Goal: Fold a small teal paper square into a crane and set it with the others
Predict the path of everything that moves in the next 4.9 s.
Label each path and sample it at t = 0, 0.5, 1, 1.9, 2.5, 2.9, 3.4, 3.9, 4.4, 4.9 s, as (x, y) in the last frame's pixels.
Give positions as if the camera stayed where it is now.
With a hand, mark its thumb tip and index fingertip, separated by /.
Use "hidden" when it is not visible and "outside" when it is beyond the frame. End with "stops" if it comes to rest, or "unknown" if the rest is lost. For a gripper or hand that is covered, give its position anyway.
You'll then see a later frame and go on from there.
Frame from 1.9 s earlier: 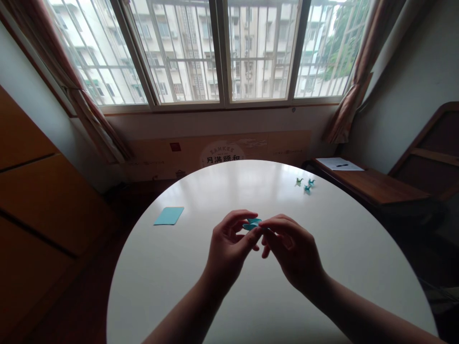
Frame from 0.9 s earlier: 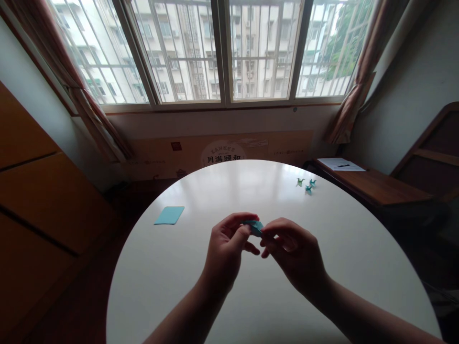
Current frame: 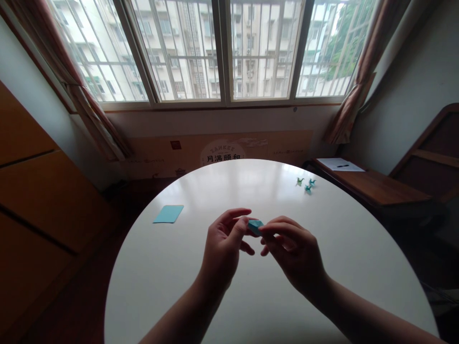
left hand: (249, 216)/(250, 213) (248, 219)/(250, 214) (241, 210)/(247, 211) (250, 217)/(251, 217) (261, 221)/(257, 220) (258, 220)/(259, 225) (246, 213)/(250, 218) (258, 222)/(260, 224) (259, 220)/(257, 219) (257, 220)/(261, 222)
right hand: (264, 238)/(259, 233) (262, 235)/(257, 228) (262, 238)/(255, 233) (263, 234)/(257, 227) (266, 235)/(260, 228) (262, 231)/(262, 219) (265, 230)/(265, 223) (262, 233)/(267, 218) (262, 234)/(266, 219) (263, 229)/(261, 227)

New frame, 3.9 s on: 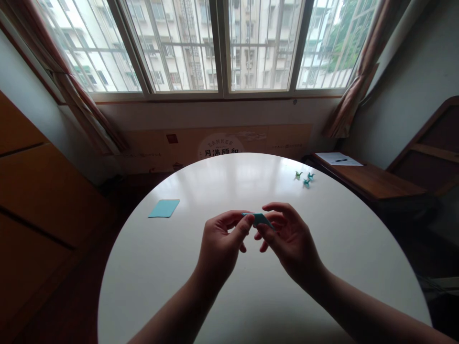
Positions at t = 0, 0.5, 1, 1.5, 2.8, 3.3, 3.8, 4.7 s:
folded teal origami paper: (258, 219) (252, 215) (255, 219) (252, 220) (259, 227) (261, 226) (263, 228) (260, 233)
left hand: (254, 216)/(257, 218) (255, 214)/(254, 213) (253, 214)/(258, 216) (244, 209)/(257, 216) (242, 219)/(245, 216) (252, 227)/(255, 223) (251, 221)/(254, 233) (253, 226)/(257, 244)
right hand: (258, 228)/(264, 212) (258, 228)/(263, 213) (259, 224)/(258, 221) (256, 226)/(257, 225) (261, 232)/(259, 228) (265, 234)/(264, 227) (267, 235)/(264, 231) (264, 242)/(260, 233)

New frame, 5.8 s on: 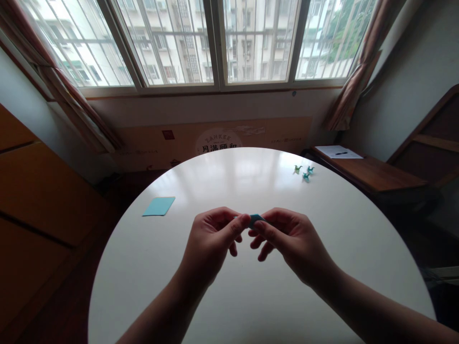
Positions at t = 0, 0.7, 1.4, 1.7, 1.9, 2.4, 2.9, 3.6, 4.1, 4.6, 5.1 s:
folded teal origami paper: (255, 220) (248, 211) (244, 217) (248, 225) (250, 223) (253, 225) (257, 227) (258, 222) (257, 213) (256, 215) (260, 218)
left hand: (251, 216)/(249, 229) (249, 210)/(248, 219) (248, 212)/(243, 215) (252, 217)/(245, 219) (251, 220)/(250, 216) (255, 219)/(254, 220) (258, 219)/(257, 228) (257, 221)/(257, 230) (261, 221)/(260, 231) (258, 221)/(259, 228) (262, 225)/(262, 234)
right hand: (255, 228)/(252, 230) (248, 223)/(244, 234) (243, 231)/(241, 240) (250, 219)/(247, 227) (252, 217)/(249, 225) (255, 217)/(252, 223) (258, 214)/(257, 219) (260, 208)/(259, 214) (257, 210)/(253, 211) (252, 218)/(249, 220) (254, 218)/(262, 228)

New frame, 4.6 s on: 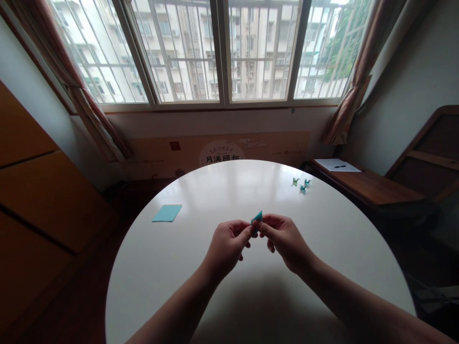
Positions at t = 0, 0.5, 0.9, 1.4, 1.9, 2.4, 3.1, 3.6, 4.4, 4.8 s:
folded teal origami paper: (257, 222) (260, 225) (258, 229) (260, 225) (262, 223) (252, 241) (252, 224) stops
left hand: (258, 227)/(259, 234) (261, 231)/(262, 239) (260, 227)/(259, 235) (262, 230)/(263, 237) (262, 235)/(262, 246) (254, 225)/(253, 229) (254, 223)/(252, 229) (255, 223)/(254, 231) (252, 225)/(253, 220) (256, 224)/(255, 223)
right hand: (253, 224)/(251, 226) (255, 224)/(261, 234) (255, 224)/(257, 230) (258, 221)/(259, 225) (262, 213)/(263, 221) (246, 237)/(247, 240) (250, 231)/(253, 230) (257, 225)/(256, 219) (257, 225)/(257, 218) (256, 227)/(257, 224)

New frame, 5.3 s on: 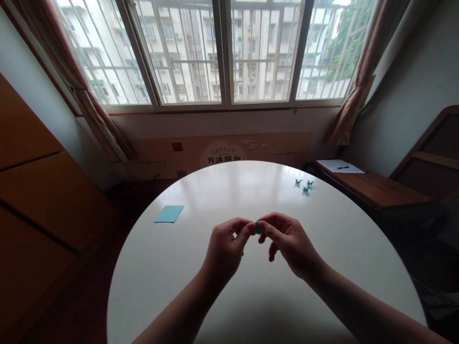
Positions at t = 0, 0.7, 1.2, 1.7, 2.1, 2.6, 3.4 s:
right hand: (258, 224)/(256, 229) (259, 225)/(258, 225) (254, 231)/(253, 233) (252, 232)/(250, 237) (254, 229)/(252, 234) (253, 231)/(254, 233) (256, 229)/(258, 234)

